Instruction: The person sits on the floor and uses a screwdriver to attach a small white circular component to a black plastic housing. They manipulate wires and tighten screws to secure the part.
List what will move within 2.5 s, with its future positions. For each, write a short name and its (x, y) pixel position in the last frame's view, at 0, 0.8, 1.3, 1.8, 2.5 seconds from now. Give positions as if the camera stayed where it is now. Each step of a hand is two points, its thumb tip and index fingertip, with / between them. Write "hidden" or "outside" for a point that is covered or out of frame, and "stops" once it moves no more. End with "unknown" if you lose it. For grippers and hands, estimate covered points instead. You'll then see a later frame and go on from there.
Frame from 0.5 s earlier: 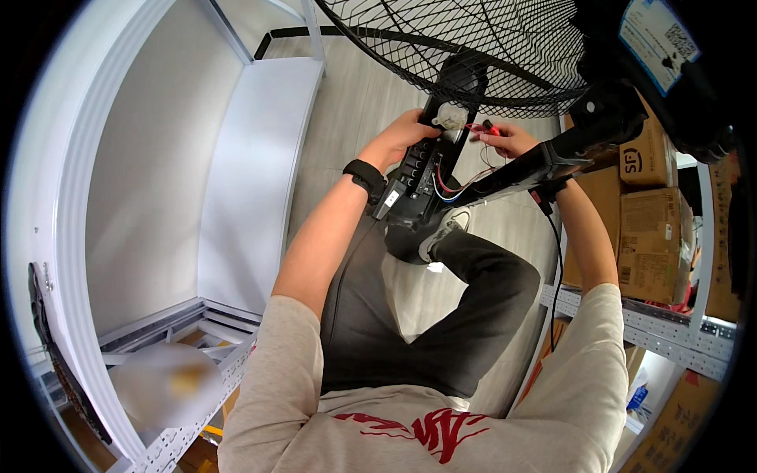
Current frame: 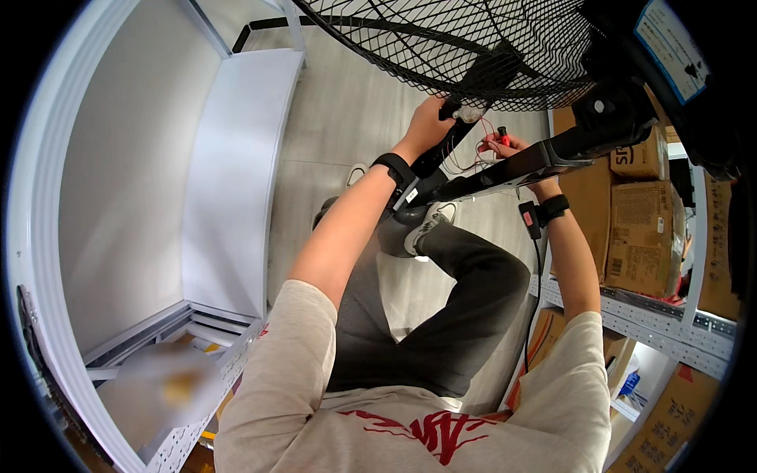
black plastic housing with white circular component: (459, 124) (469, 144) (487, 140) (491, 142) (491, 149)
red and black screwdriver: (503, 140) (514, 197) (523, 151) (530, 147) (529, 188)
left hand: (452, 117)/(451, 100) (450, 157)/(460, 139) (466, 160)/(473, 137) (475, 164)/(481, 131) (467, 173)/(482, 142)
right hand: (494, 141)/(482, 136) (506, 173)/(503, 173) (507, 157)/(506, 156) (525, 146)/(523, 148) (542, 151)/(532, 142)

